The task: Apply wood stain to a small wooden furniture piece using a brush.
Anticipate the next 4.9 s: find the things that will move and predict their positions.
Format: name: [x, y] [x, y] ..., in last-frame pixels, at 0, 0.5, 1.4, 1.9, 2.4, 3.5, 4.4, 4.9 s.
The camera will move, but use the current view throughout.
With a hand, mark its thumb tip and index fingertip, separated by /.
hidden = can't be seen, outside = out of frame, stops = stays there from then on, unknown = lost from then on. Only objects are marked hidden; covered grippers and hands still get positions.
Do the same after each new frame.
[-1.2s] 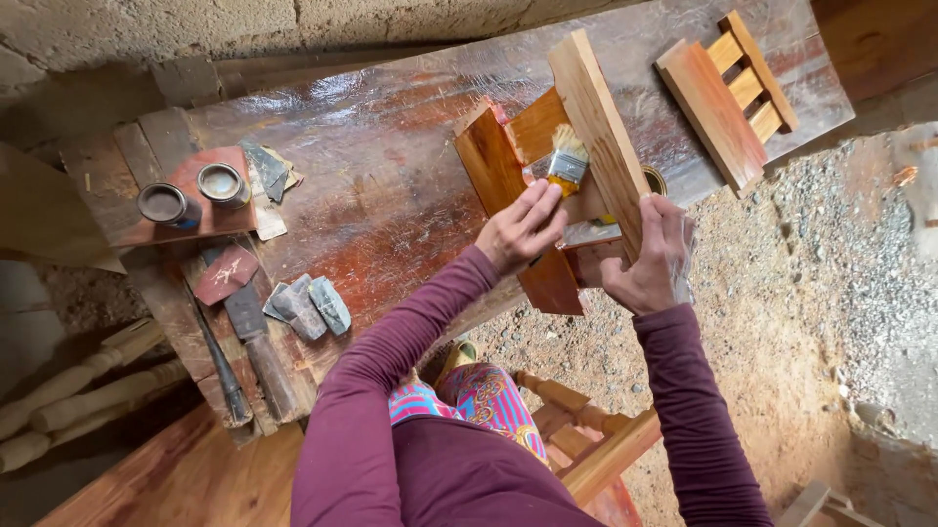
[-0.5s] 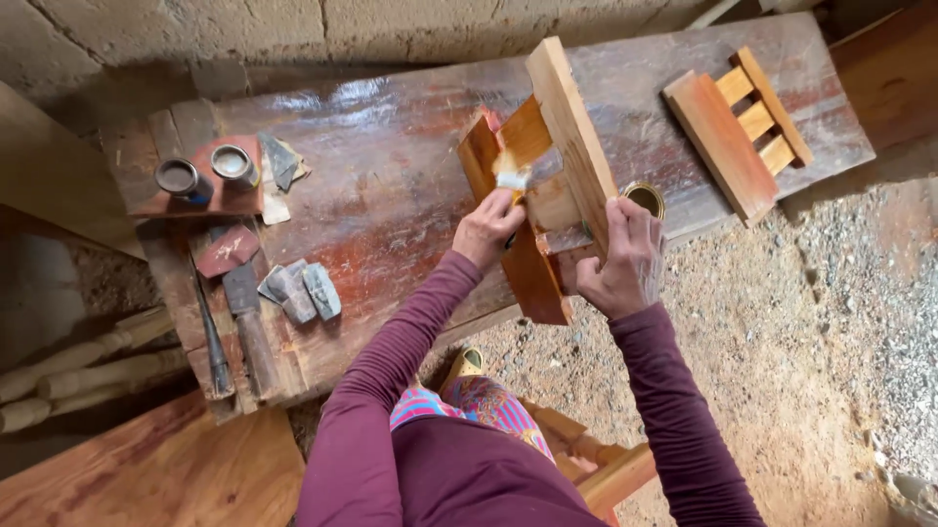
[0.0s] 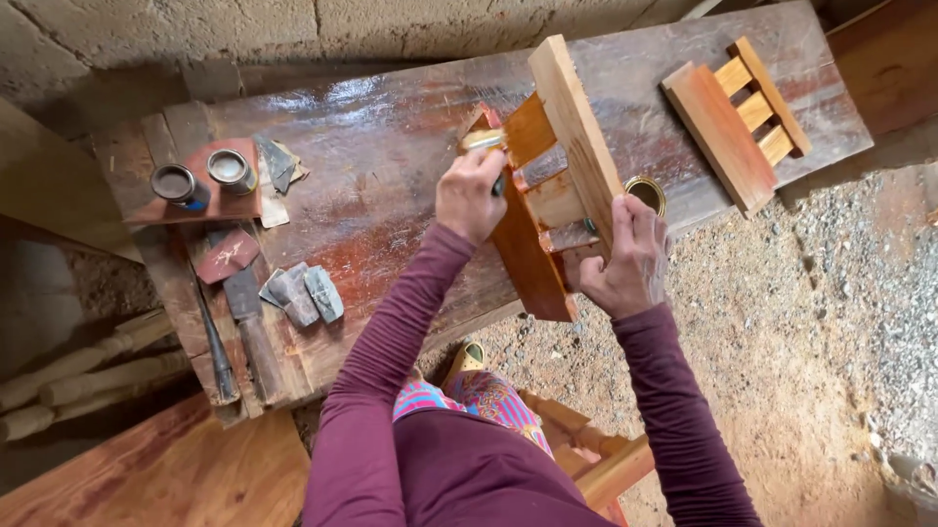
paintbrush with yellow and black handle: [488, 152] [512, 179] [502, 159] [491, 124] [529, 181] [505, 235] [559, 249] [515, 253]
partly stained slatted wooden furniture piece: [553, 192] [547, 190] [550, 187] [553, 190] [552, 195] [545, 198] [551, 209] [548, 215]
left hand: [488, 178]/[496, 164] [507, 205]/[517, 192] [508, 163]/[505, 167] [495, 123]/[494, 124] [529, 186]/[526, 176] [498, 241]/[496, 239] [544, 257]/[544, 251] [517, 246]/[511, 241]
right hand: [606, 257]/[623, 196] [603, 253]/[621, 191] [603, 261]/[623, 196] [604, 263]/[624, 200] [609, 257]/[625, 198] [613, 258]/[620, 204] [617, 238]/[629, 193] [613, 245]/[619, 198]

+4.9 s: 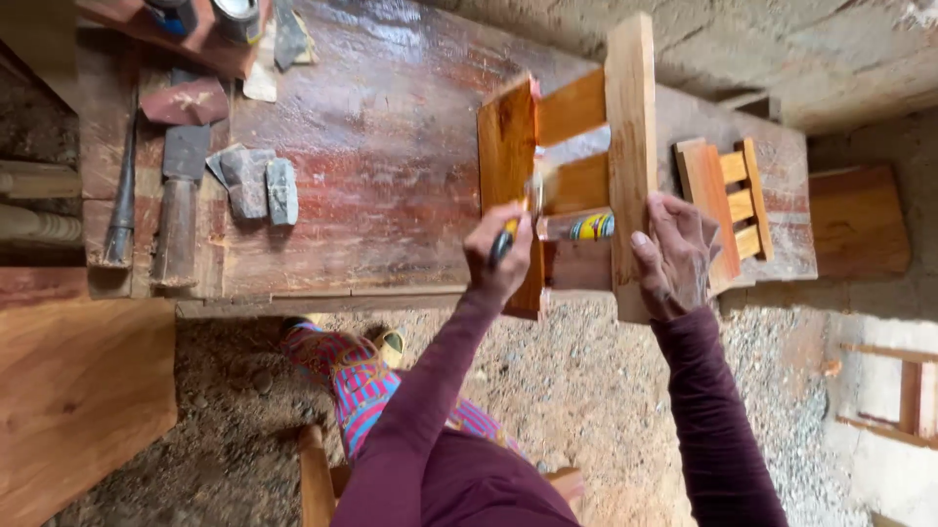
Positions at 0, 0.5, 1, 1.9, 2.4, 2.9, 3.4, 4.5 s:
paintbrush with yellow and black handle: [519, 217] [531, 183] [522, 214] [544, 261] [532, 286] [525, 304] [546, 279] [535, 253]
left hand: [525, 208]/[519, 201] [544, 185]/[543, 191] [524, 220]/[523, 220] [526, 272]/[524, 269] [525, 291]/[524, 289] [524, 309]/[521, 306] [535, 282]/[535, 280] [535, 270]/[531, 266]

